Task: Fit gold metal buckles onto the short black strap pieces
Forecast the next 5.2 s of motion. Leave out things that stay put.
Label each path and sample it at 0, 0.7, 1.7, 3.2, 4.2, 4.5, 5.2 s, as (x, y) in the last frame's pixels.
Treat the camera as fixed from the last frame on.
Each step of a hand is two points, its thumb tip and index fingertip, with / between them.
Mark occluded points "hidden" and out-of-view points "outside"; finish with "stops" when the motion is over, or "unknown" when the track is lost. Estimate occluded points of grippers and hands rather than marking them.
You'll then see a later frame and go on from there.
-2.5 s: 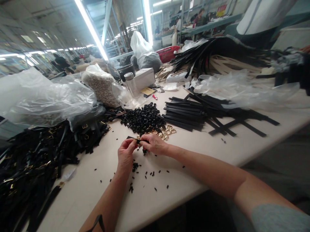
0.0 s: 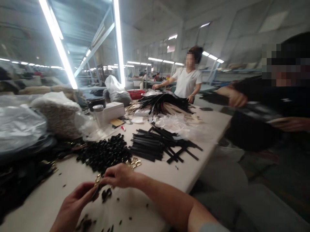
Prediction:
short black strap with gold buckle: (98, 187) (100, 169) (103, 155) (91, 173) (89, 175) (90, 173) (89, 170)
right hand: (99, 185)/(103, 183) (93, 186)/(95, 186) (107, 165)/(110, 170) (98, 185)/(100, 190) (99, 187)/(101, 192) (100, 186)/(102, 191) (98, 181)/(99, 186)

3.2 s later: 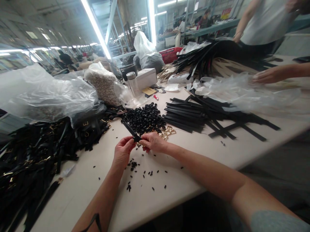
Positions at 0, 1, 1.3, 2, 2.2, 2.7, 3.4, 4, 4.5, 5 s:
short black strap with gold buckle: (133, 133) (131, 134) (132, 133) (131, 130) (127, 135) (125, 137) (127, 137) hidden hidden hidden
left hand: (133, 140)/(132, 138) (136, 142)/(135, 140) (137, 142)/(136, 139) (138, 141)/(136, 140) (130, 137)/(131, 137) (136, 140)/(136, 138) (137, 140)/(139, 138) (65, 136)/(75, 140) (122, 138)/(121, 135) (133, 140)/(132, 137)
right hand: (139, 143)/(141, 146) (140, 144)/(142, 148) (141, 143)/(143, 147) (139, 140)/(140, 143) (139, 141)/(141, 145) (140, 142)/(142, 147) (137, 139)/(138, 135) (158, 117)/(157, 115) (168, 114)/(168, 114) (169, 122)/(170, 120)

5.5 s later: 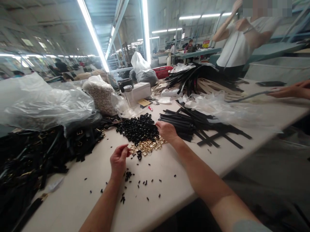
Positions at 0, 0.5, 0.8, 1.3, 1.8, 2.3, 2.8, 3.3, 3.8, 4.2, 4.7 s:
short black strap piece: (158, 127) (137, 151) (137, 150) (137, 149) (138, 147) (139, 148) (150, 142) (150, 141) (146, 144) stops
left hand: (128, 147)/(127, 144) (132, 148)/(131, 147) (131, 147)/(129, 145) (136, 151)/(136, 148) (124, 145)/(114, 139) (132, 148)/(129, 146) (136, 150)/(135, 148) (136, 152)/(137, 153) (132, 147)/(130, 146) (135, 150)/(134, 148) (136, 150)/(134, 150)
right hand: (157, 126)/(156, 127) (138, 146)/(137, 148) (135, 154)/(135, 151) (136, 151)/(139, 150) (139, 148)/(141, 147) (135, 151)/(134, 146) (141, 144)/(141, 144) (142, 143)/(142, 144) (139, 145)/(139, 146) (137, 150)/(138, 148) (136, 149)/(135, 143)

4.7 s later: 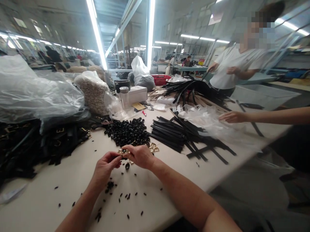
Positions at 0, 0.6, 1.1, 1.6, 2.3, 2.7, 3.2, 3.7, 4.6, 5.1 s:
short black strap piece: (136, 153) (148, 147) (145, 148) (139, 150) (127, 156) (123, 153) (119, 153) (116, 154) (120, 154) (125, 157)
gold metal buckle: hidden hidden (120, 154) (119, 154) (121, 155) (123, 153) (121, 153) (121, 154) (124, 154) (126, 155)
left hand: (124, 158)/(121, 157) (115, 155)/(114, 154) (120, 155)/(120, 155) (117, 154)/(115, 153) (119, 153)/(118, 154) (124, 155)/(121, 153) (117, 151)/(112, 151) (123, 155)/(118, 154) (122, 158)/(121, 152) (123, 159)/(125, 154)
right hand: (123, 156)/(123, 150) (135, 143)/(136, 144) (134, 145)/(134, 146) (130, 149)/(130, 150) (125, 160)/(125, 163) (124, 154)/(123, 156) (127, 155)/(126, 159) (125, 157)/(123, 157) (125, 154)/(127, 154) (126, 159)/(128, 159)

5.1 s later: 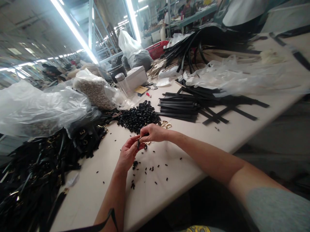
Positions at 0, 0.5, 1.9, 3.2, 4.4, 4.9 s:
short black strap piece: (139, 140) (139, 138) (133, 122) (129, 132) (125, 137) (122, 137)
left hand: (138, 142)/(139, 137) (140, 141)/(139, 141) (146, 150)/(146, 149) (132, 139)/(131, 136) (128, 136)/(129, 137) (136, 139)/(135, 137)
right hand: (141, 141)/(143, 140) (139, 132)/(140, 132) (139, 130)/(141, 132) (138, 141)/(139, 143) (139, 140)/(141, 143) (137, 140)/(137, 140)

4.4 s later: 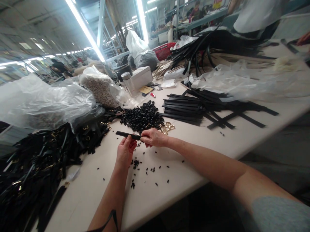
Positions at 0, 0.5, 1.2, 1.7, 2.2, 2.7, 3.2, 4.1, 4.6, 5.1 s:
short black strap piece: (128, 135) (125, 135) (97, 140) hidden hidden hidden hidden hidden hidden hidden
short black strap piece: hidden hidden hidden hidden (167, 114) (158, 119) (142, 140) (150, 125) (147, 130) (138, 136)
left hand: (131, 135)/(131, 136) (138, 138)/(138, 136) (98, 137)/(97, 140) (32, 178)/(30, 177) (132, 141)/(130, 136) (136, 140)/(133, 135) (136, 141)/(132, 134) (147, 148)/(139, 137) (144, 147)/(143, 144) (133, 142)/(131, 143)
right hand: (141, 140)/(143, 143) (140, 139)/(140, 140) (152, 115)/(151, 110) (168, 107)/(168, 104) (166, 117)/(168, 114) (155, 118)/(156, 121) (142, 142)/(142, 140) (148, 119)/(140, 128) (144, 124)/(137, 133) (140, 134)/(138, 123)

